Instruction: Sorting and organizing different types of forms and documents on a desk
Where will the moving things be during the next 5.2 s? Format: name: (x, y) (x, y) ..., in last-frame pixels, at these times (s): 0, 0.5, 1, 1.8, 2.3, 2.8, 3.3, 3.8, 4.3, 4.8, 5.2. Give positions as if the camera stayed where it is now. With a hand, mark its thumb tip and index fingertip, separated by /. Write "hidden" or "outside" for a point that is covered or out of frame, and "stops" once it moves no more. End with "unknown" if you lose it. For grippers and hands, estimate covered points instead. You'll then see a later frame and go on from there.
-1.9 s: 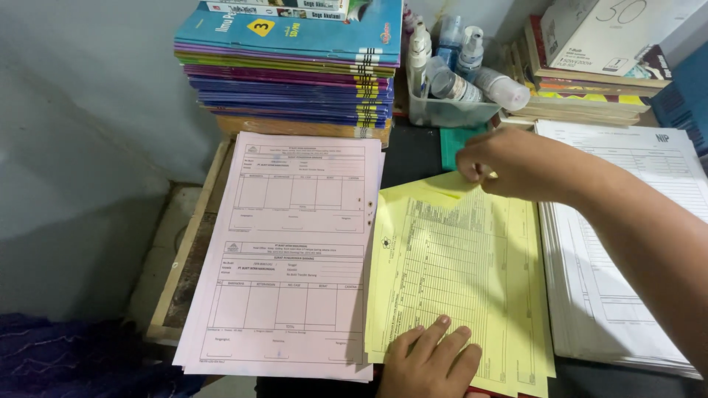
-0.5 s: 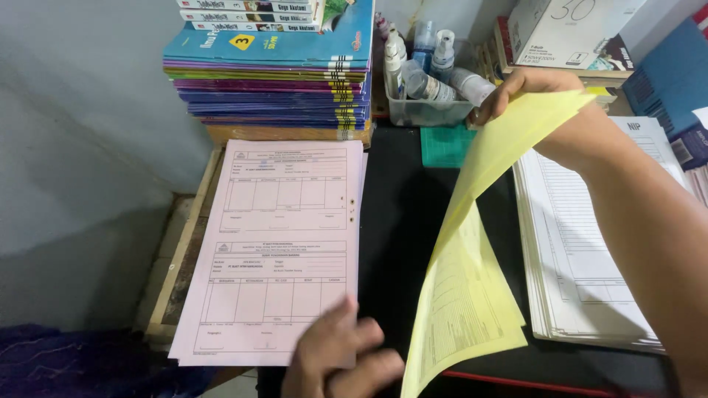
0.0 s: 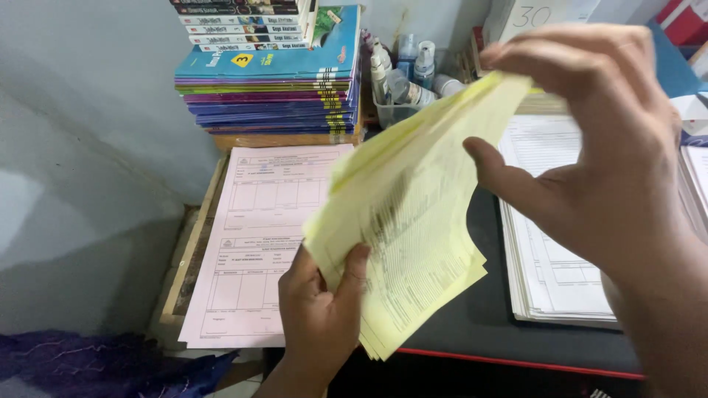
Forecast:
stack of yellow forms: (404, 216) (417, 173) (459, 180) (433, 213) (429, 221) stops
left hand: (362, 253)/(347, 233) (357, 253)/(344, 226) (394, 245)/(352, 204) (386, 250)/(346, 196) (443, 319)/(429, 259) (448, 351)/(449, 331) (562, 329)/(533, 259) (555, 332)/(563, 287) (558, 327)/(544, 267) (566, 336)/(542, 263) (566, 338)/(543, 266)
right hand: (463, 135)/(506, 62) (503, 200)/(489, 213) (529, 244)/(534, 216) (490, 260)/(521, 199) (486, 314)/(473, 267) unknown

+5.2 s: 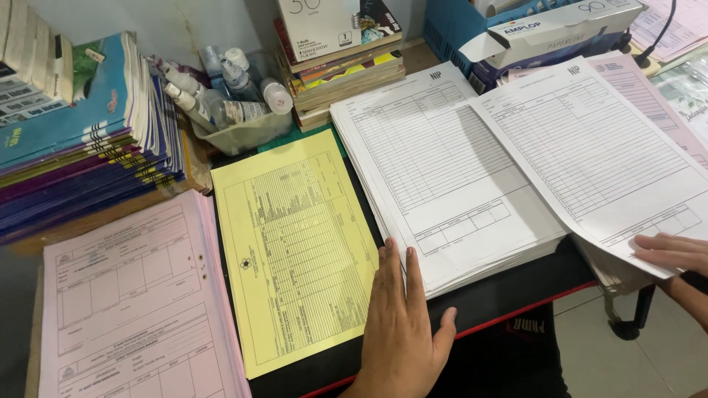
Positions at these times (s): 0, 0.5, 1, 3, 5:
white lined NIP form: (586, 160) (592, 148) (581, 142) (244, 240) (468, 158)
pink form with two tables: (647, 99) (647, 99) (647, 99) (340, 239) (229, 304)
yellow form sheet: hidden hidden hidden (399, 210) (344, 258)
left hand: (457, 307)/(412, 250) (455, 309)/(412, 249) (454, 309)/(412, 249) (299, 327)/(290, 305) outside/(252, 331)
right hand: (660, 280)/(636, 242) (680, 246)/(681, 230) (678, 238)/(697, 241) (318, 361)/(292, 346) (550, 248)/(529, 234)

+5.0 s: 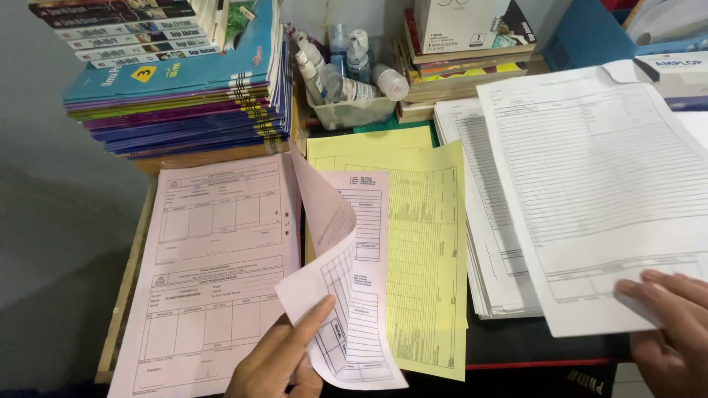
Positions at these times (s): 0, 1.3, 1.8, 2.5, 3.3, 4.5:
white lined NIP form: (597, 193) (539, 198) stops
pink form with two tables: (343, 271) (226, 292) (183, 293) (208, 276) (212, 277) (205, 274)
yellow form sheet: (420, 260) (420, 260) (387, 257) (377, 243) (372, 231) (370, 229)
left hand: (291, 367)/(328, 302) (141, 373)/(169, 362) (152, 369)/(173, 358) (169, 370)/(201, 342) (183, 375)/(204, 336) (159, 356)/(185, 335)
right hand: (652, 313)/(633, 291) (508, 349)/(497, 335) (413, 375)/(409, 374) (418, 372)/(406, 342) (389, 348)/(387, 327) (386, 325)/(383, 319)

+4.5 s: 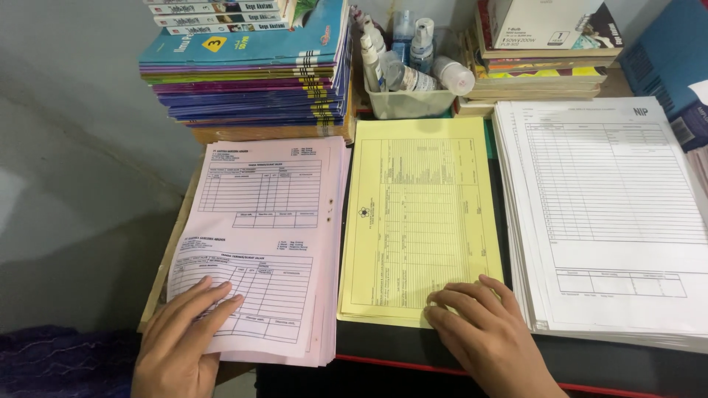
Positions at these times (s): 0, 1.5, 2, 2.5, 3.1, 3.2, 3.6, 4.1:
white form with faint table: hidden outside outside (703, 266) (439, 251) (432, 257) (433, 197) (422, 238)
yellow form sheet: hidden hidden outside (661, 370) (411, 320) (407, 331) (483, 289) hidden
left hand: (212, 317)/(238, 301) (420, 387)/(429, 388) (466, 373)/(471, 387) (479, 380)/(474, 378) (427, 396)/outside (414, 393)/outside (393, 388)/(394, 383) (400, 389)/(398, 379)

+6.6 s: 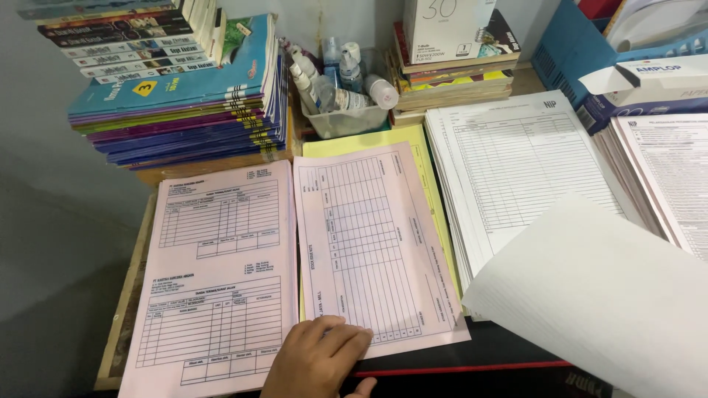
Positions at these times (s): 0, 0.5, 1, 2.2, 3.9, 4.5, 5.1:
white form with faint table: hidden hidden (551, 192) (537, 191) (525, 201) stops
pink form with one long table: (374, 249) (375, 250) (372, 252) (368, 250) (157, 247) (217, 278) (214, 281)
left hand: (376, 379)/(368, 339) (378, 379)/(369, 336) (378, 376)/(367, 340) (379, 372)/(366, 356) (184, 396)/outside (177, 396)/(199, 360) outside/(200, 337)

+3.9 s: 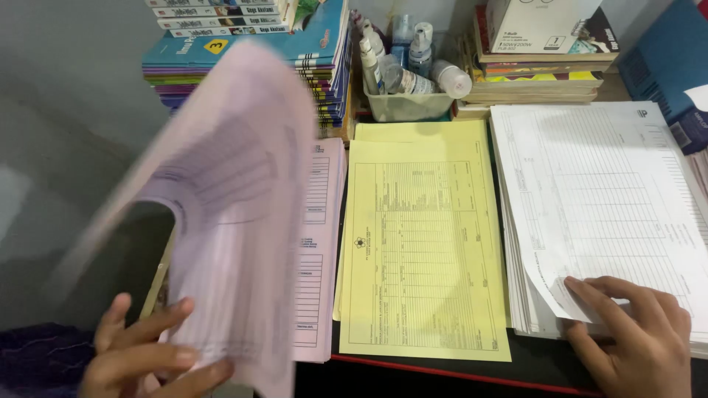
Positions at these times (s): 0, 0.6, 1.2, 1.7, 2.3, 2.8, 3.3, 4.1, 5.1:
pink form with one long table: (227, 210) (264, 248) (260, 249) (257, 244) (258, 244) (257, 242) (265, 232) stops
yellow form sheet: (423, 249) (423, 249) (423, 249) (425, 255) (423, 258) (421, 226) stops
left hand: (232, 357)/(229, 370) (214, 352)/(238, 322) (246, 373)/(240, 300) (312, 351)/(294, 291) (311, 325)/(296, 277) (305, 317)/(293, 276) (304, 365)/(290, 283) (365, 373)/(372, 350) (451, 351)/(445, 344)
right hand: (574, 319)/(574, 284) (574, 326)/(575, 288) (538, 360)/(557, 319) (423, 368)/(420, 358) (409, 367)/(409, 354) (436, 327)/(420, 315) (418, 348)/(422, 333) outside (666, 362)/(699, 329)

